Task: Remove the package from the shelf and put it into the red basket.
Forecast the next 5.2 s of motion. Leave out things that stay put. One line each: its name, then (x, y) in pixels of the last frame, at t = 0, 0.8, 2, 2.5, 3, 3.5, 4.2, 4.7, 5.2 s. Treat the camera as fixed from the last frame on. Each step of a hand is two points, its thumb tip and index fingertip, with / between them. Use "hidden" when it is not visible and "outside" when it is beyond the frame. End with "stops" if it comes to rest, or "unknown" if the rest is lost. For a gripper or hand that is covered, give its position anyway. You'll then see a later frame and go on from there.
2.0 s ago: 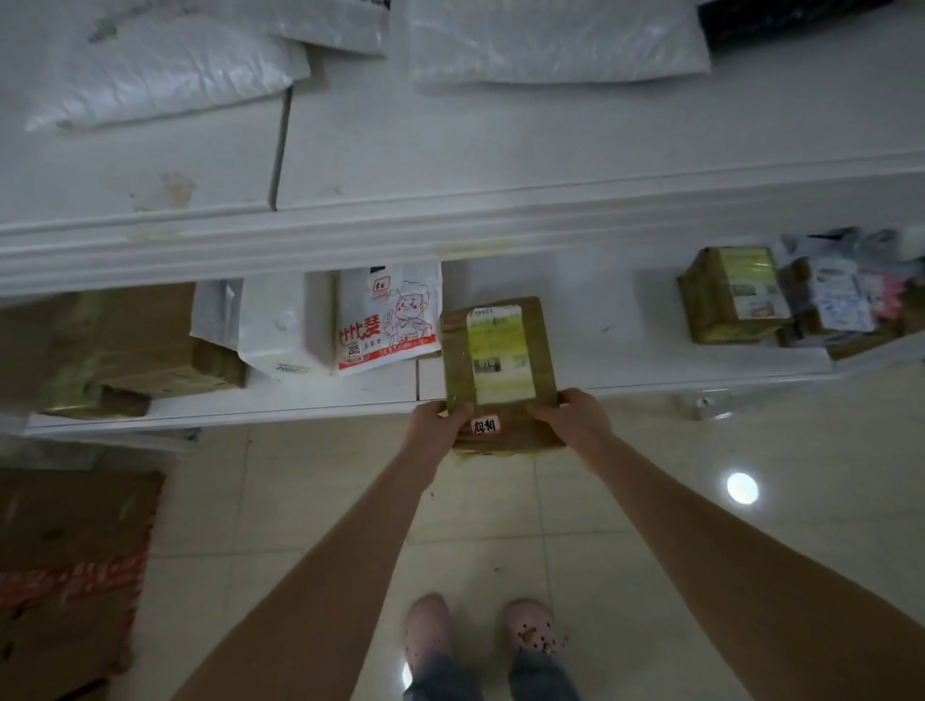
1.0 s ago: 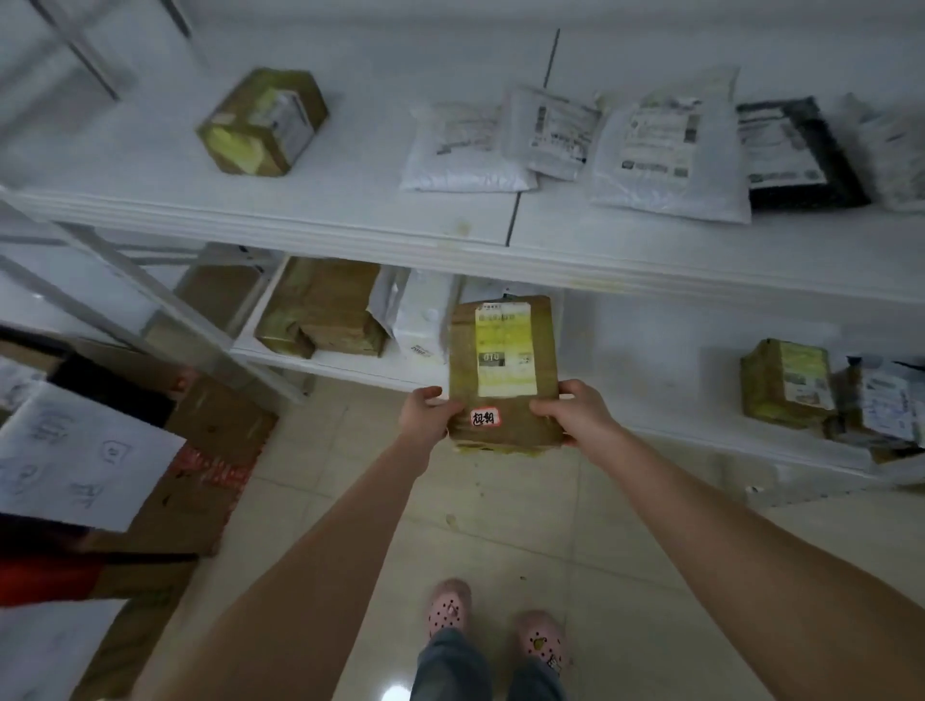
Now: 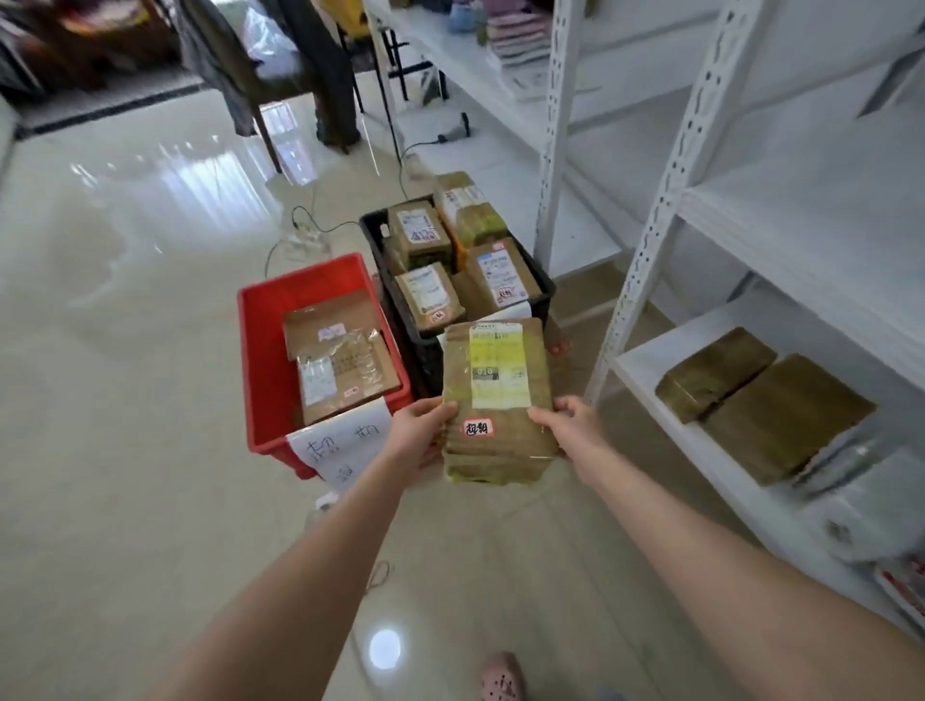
taped brown box with yellow label: (497, 399) (324, 291) (323, 282) (337, 282) (336, 284) (336, 284) hidden hidden hidden
left hand: (459, 406)/(457, 405) (287, 300)/(286, 300) (294, 293)/(293, 292) (314, 301)/(311, 299) (325, 282)/(323, 254) (429, 267)/(441, 231) (753, 494)/(830, 470) outside outside
right hand: (523, 412)/(538, 409) (347, 281)/(355, 281) (324, 285)/(337, 270) (330, 301)/(335, 284) (348, 276)/(351, 254) (454, 270)/(466, 243) (845, 579)/(895, 533) outside outside

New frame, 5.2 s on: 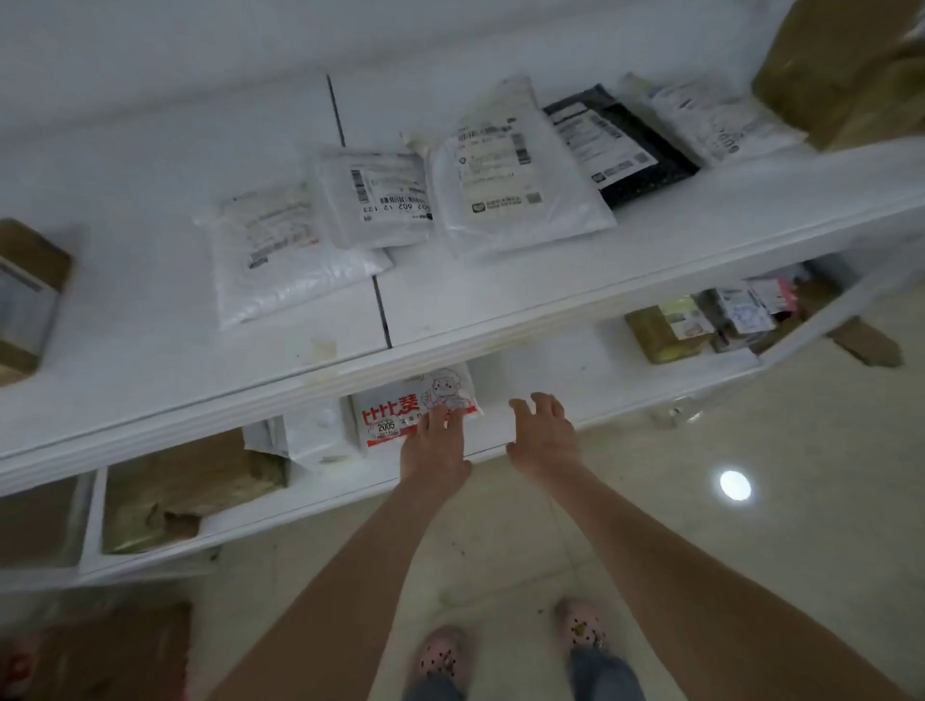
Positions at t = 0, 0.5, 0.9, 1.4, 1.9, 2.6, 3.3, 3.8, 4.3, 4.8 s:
white mailer bag with red cartoon print: (415, 400) (415, 400) (413, 383) (477, 398) (545, 361) (561, 354) stops
small brown box with handwritten label: hidden hidden hidden (406, 395) (406, 395) (418, 392) (448, 423) (450, 425) (457, 448) (456, 410)
left hand: (463, 459)/(458, 404) (447, 442)/(429, 407) (426, 445)/(407, 420) (468, 448)/(460, 450) (521, 403)/(522, 382) (422, 410)/(404, 408) (414, 425)/(427, 422) (434, 437)/(420, 417) (429, 434)/(395, 422) (450, 426)/(428, 414)
right hand: (516, 437)/(514, 393) (471, 420)/(489, 386) (460, 410)/(461, 404) (541, 427)/(532, 422) (556, 414)/(545, 375) (450, 416)/(453, 397) (487, 424)/(470, 402) (481, 421)/(486, 403) (496, 438)/(482, 419) (471, 427)/(479, 409)

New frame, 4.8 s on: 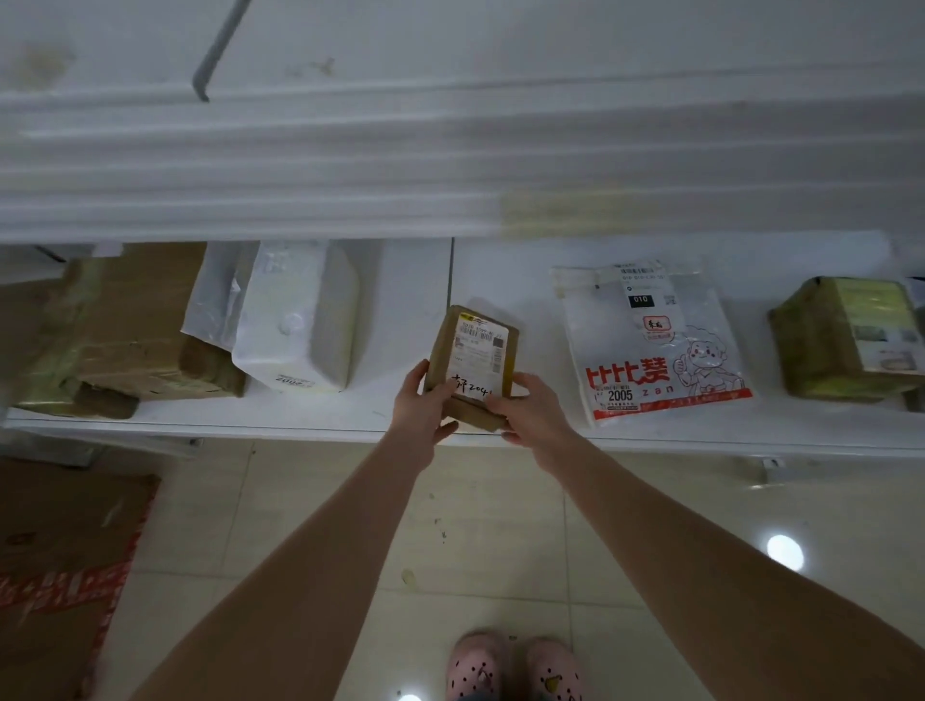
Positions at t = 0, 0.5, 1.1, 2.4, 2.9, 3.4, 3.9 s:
small brown box with handwritten label: (474, 367) (519, 339) (507, 345) stops
white foam box: (296, 315) (296, 315) (292, 304) (362, 372) (356, 380) (354, 382) (128, 424)
left hand: (454, 386)/(431, 361) (472, 392)/(461, 359) (237, 359)/(221, 330) (266, 418)/(277, 376) (263, 442)/(263, 376) (261, 458)/(268, 391) outside
right hand: (483, 397)/(504, 376) (519, 378)/(531, 353) (288, 348)/(317, 313) (371, 447)/(389, 403) (402, 451)/(401, 422) (384, 439)/(393, 422) (41, 560)/(93, 486)

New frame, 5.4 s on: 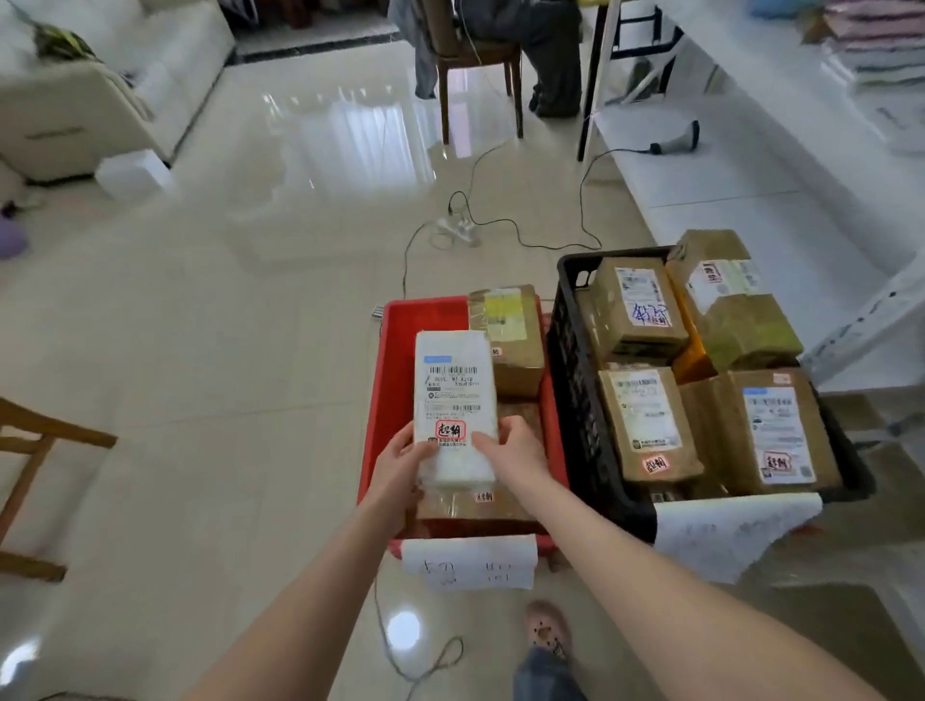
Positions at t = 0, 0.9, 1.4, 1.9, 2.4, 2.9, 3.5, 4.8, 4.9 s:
white foam box: (455, 408) (441, 340) (439, 348) (439, 348) (439, 348) (439, 348) (439, 348) hidden hidden
wide cardboard box with printed text: (484, 489) (484, 489) (484, 489) (486, 475) (491, 481) (483, 469) (483, 469) hidden hidden
left hand: (436, 449)/(431, 422) (422, 365)/(417, 352) (433, 384)/(431, 353) (446, 455)/(454, 419) (448, 490)/(434, 463) (465, 464)/(470, 415) (619, 437)/(649, 388) outside outside
right hand: (474, 432)/(494, 422) (442, 376)/(442, 357) (480, 395)/(487, 361) (475, 467)/(486, 425) (503, 509)/(483, 476) (506, 469)/(511, 427) (665, 479)/(698, 440) outside outside

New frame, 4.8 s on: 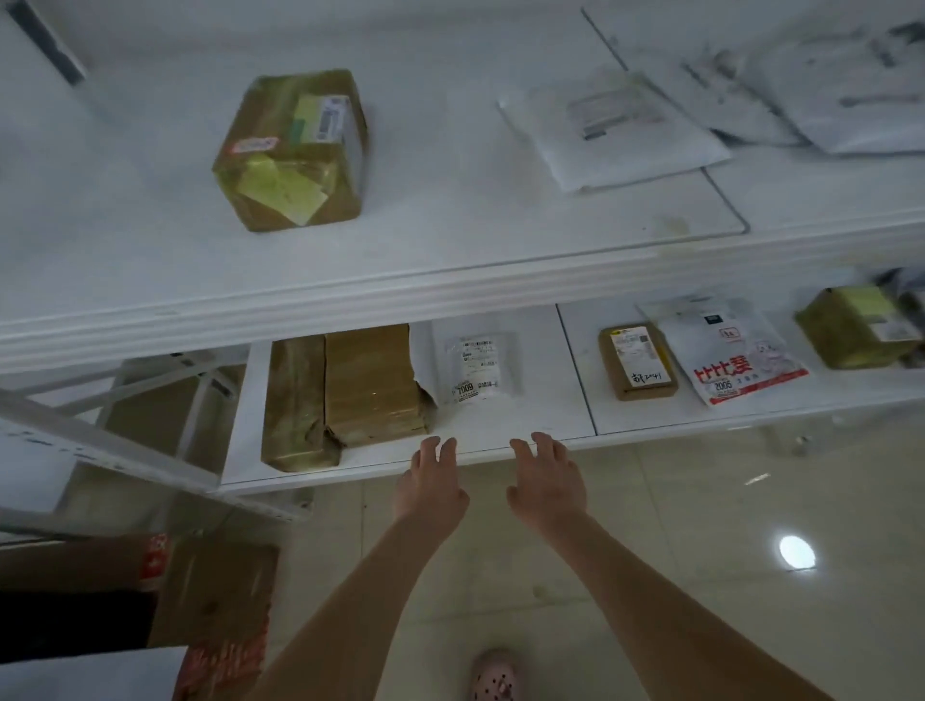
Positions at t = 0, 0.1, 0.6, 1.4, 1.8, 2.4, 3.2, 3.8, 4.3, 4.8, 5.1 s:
small white pouch marked 7009: (478, 367) (478, 367) (484, 366) (539, 369) (577, 367) stops
white mailer with yellow-bordered label: (423, 360) (423, 360) (423, 360) (423, 360) (423, 360) (476, 359) (511, 394) (507, 378) (526, 373) stops
large taped brown box: (374, 383) (374, 383) (374, 383) (374, 383) (374, 383) (374, 383) (374, 383) (374, 383) (375, 373) (413, 426) (426, 439)
left hand: (457, 484)/(450, 431) (464, 466)/(457, 418) (480, 397)/(466, 367) (530, 387)/(519, 381) (526, 393)/(523, 369) (466, 382)/(470, 364) (490, 428)/(490, 430) (488, 405)/(477, 395) (350, 400)/(321, 377) (382, 439)/(362, 439) (398, 471)/(385, 456)
right hand: (512, 479)/(514, 432) (512, 464)/(512, 420) (499, 402)/(512, 369) (560, 396)/(561, 371) (565, 401)/(556, 375) (496, 370)/(498, 371) (546, 419)/(540, 402) (510, 443)/(503, 411) (404, 395)/(419, 374) (437, 421)/(459, 422) (448, 451)/(465, 429)

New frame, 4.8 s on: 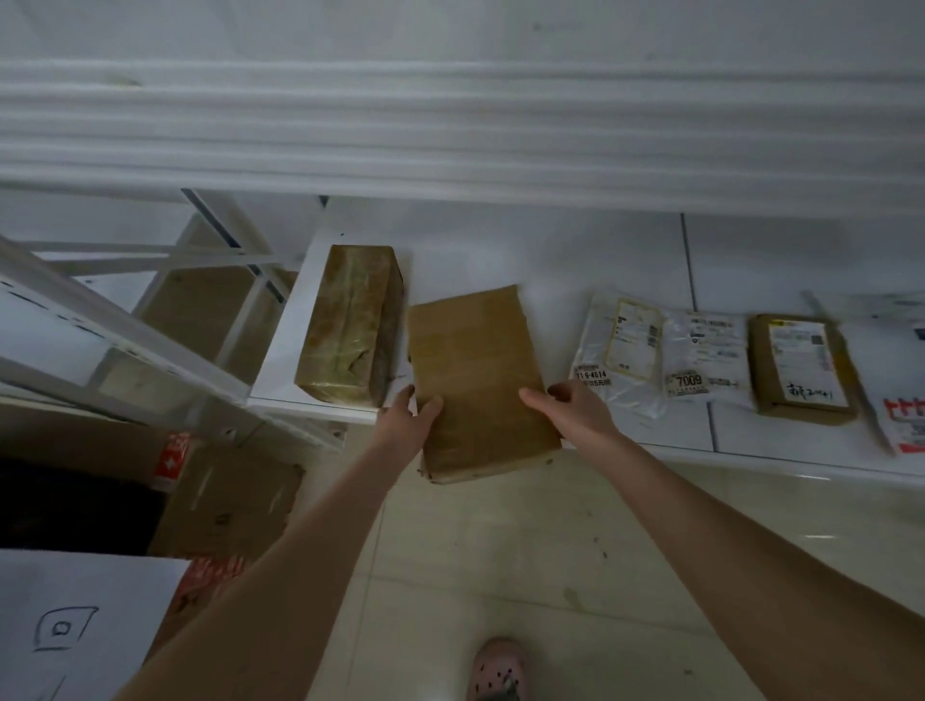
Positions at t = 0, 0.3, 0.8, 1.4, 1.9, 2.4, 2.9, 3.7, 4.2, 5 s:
large taped brown box: (480, 383) (495, 405) (564, 496) outside outside hidden hidden hidden hidden hidden
left hand: (442, 393)/(417, 385) (457, 439)/(442, 415) (460, 573)/(467, 493) outside unknown
right hand: (517, 387)/(541, 392) (526, 430)/(549, 405) (650, 568)/(660, 487) outside unknown

